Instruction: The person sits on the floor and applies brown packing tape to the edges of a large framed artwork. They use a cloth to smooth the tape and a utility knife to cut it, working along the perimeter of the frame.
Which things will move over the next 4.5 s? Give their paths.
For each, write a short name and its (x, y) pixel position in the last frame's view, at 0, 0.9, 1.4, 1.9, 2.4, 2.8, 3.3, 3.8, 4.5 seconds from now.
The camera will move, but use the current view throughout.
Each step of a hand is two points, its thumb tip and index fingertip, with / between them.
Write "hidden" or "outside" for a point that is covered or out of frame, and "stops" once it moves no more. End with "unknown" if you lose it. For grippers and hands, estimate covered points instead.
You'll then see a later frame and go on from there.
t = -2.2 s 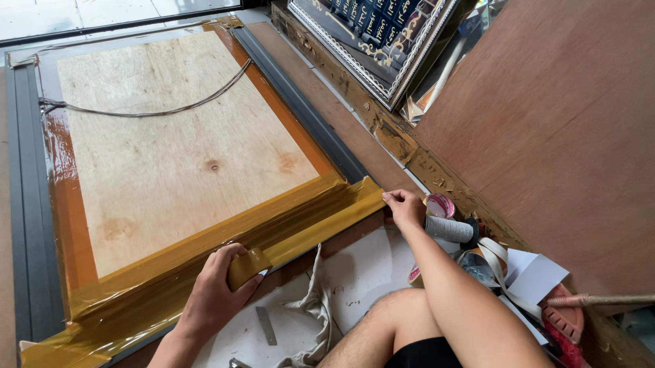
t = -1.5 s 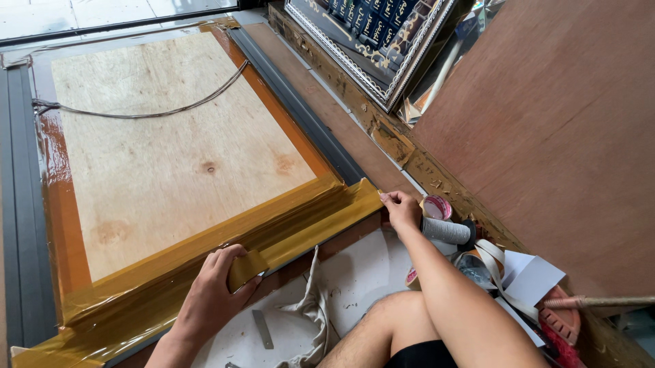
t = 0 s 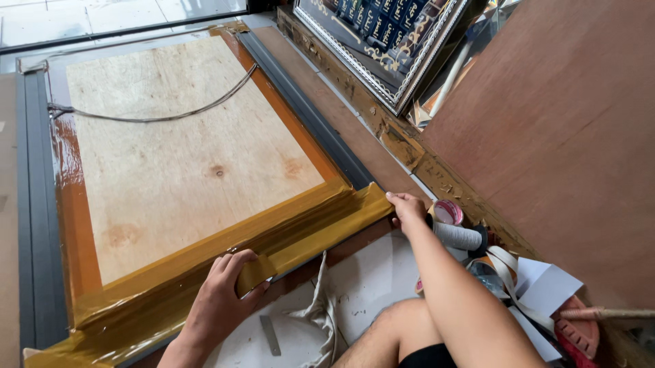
brown packing tape roll: (254, 274) (256, 267) (261, 263) (263, 264) (263, 264) (262, 263) (261, 266) (256, 265) (233, 271)
off-white cloth: (319, 319) (329, 344) (359, 271) (386, 243) (332, 241) (384, 209) (375, 221) (326, 246) (379, 221)
left hand: (267, 287)/(257, 260) (267, 279)/(258, 250) (272, 274)/(262, 248) (273, 273)/(264, 248) (273, 272)/(263, 246) (273, 271)/(263, 245) (274, 270)/(261, 243) (268, 271)/(260, 243) (250, 278)/(237, 252)
right hand: (385, 193)/(390, 198) (335, 311)/(334, 307) (354, 242)/(369, 245) (394, 232)/(398, 220) (334, 234)/(337, 236) (381, 230)/(386, 200) (368, 243)/(374, 210) (318, 269)/(303, 246) (366, 247)/(357, 211)

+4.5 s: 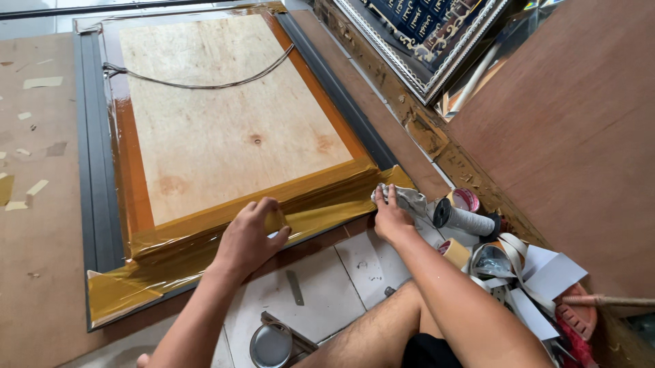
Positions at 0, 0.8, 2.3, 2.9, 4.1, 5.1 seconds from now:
brown packing tape roll: (272, 224) (277, 229) (278, 228) (228, 243) (203, 252) (187, 258)
off-white cloth: (402, 199) (398, 202) (386, 200) (359, 216) (375, 210) (377, 212)
left hand: (287, 232)/(277, 208) (289, 241)/(289, 222) (296, 239)/(280, 208) (243, 239)/(228, 206) (228, 257)/(220, 245) (209, 266)/(203, 233)
right hand: (386, 223)/(380, 190) (380, 228)/(374, 195) (369, 222)/(360, 202) (343, 241)/(326, 212) (359, 238)/(353, 205) (361, 235)/(352, 204)

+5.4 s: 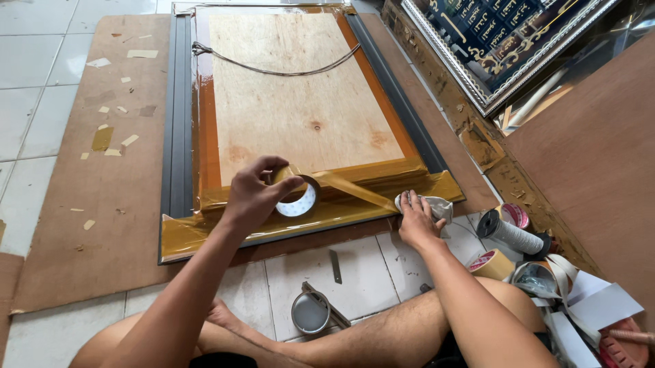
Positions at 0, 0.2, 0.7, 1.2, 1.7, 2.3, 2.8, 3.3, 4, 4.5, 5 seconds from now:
brown packing tape roll: (293, 193) (262, 207) (254, 222) (257, 223) (256, 224) (274, 205) (260, 221) (256, 223) (263, 220) (154, 223) (109, 257)
off-white cloth: (428, 209) (429, 208) (429, 208) (429, 209) (338, 220) (439, 211) (438, 210) (432, 210) (419, 214) (373, 220) (357, 225)
left hand: (305, 182)/(289, 164) (281, 211)/(274, 192) (275, 226)/(278, 214) (282, 224)/(283, 216) (283, 224)/(281, 216) (301, 219)/(287, 195) (282, 229)/(279, 217) (280, 225)/(278, 214) (286, 233)/(281, 210) (162, 240)/(165, 200) (133, 264)/(126, 238)
right hand: (410, 226)/(403, 195) (411, 227)/(406, 194) (409, 229)/(405, 196) (406, 229)/(405, 196) (317, 245)/(304, 221) (418, 224)/(416, 195) (410, 229)/(417, 196) (409, 226)/(406, 197) (400, 231)/(392, 206) (348, 245)/(341, 213) (332, 245)/(321, 218)

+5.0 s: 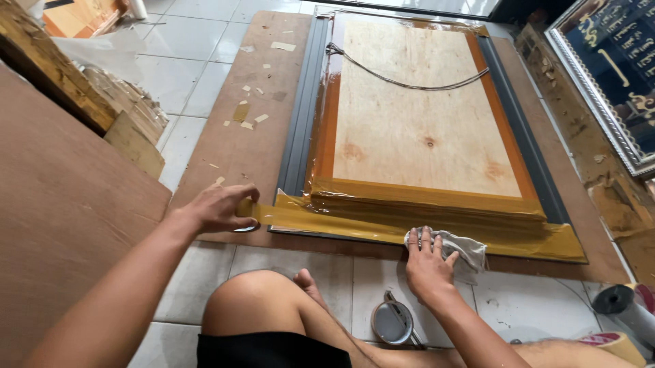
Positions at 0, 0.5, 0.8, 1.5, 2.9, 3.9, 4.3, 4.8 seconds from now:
off-white cloth: (453, 250) (444, 245) (438, 245) (415, 240) (377, 235) (375, 228) (530, 257) (517, 262)
left hand: (256, 225)/(254, 201) (258, 227)/(258, 209) (259, 228)/(260, 208) (299, 213)/(296, 190) (298, 230)/(307, 222) (301, 240)/(301, 230) (374, 254)/(368, 232) (348, 245)/(342, 217)
right hand: (422, 262)/(415, 232) (414, 257)/(406, 229) (414, 259)/(400, 226) (392, 258)/(378, 229) (351, 251)/(338, 226) (348, 248)/(327, 224) (488, 259)/(490, 236) (502, 262)/(485, 233)

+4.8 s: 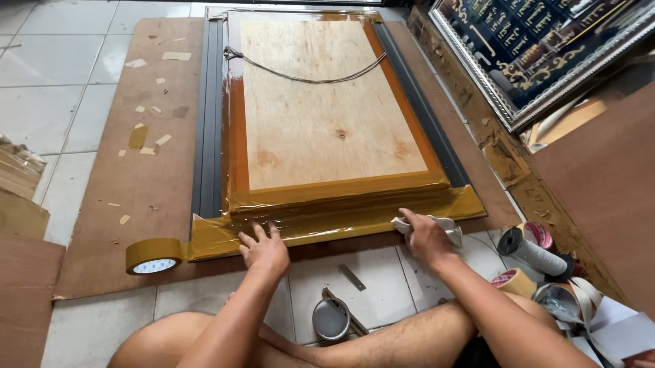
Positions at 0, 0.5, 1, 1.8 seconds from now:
off-white cloth: (432, 229) (345, 236) (397, 233) (285, 246)
left hand: (279, 253)/(269, 226) (273, 254)/(271, 225) (226, 263)/(222, 239) (216, 272)/(230, 243)
right hand: (420, 232)/(402, 209) (315, 232)/(305, 234) (378, 235)/(366, 224) (265, 258)/(251, 248)

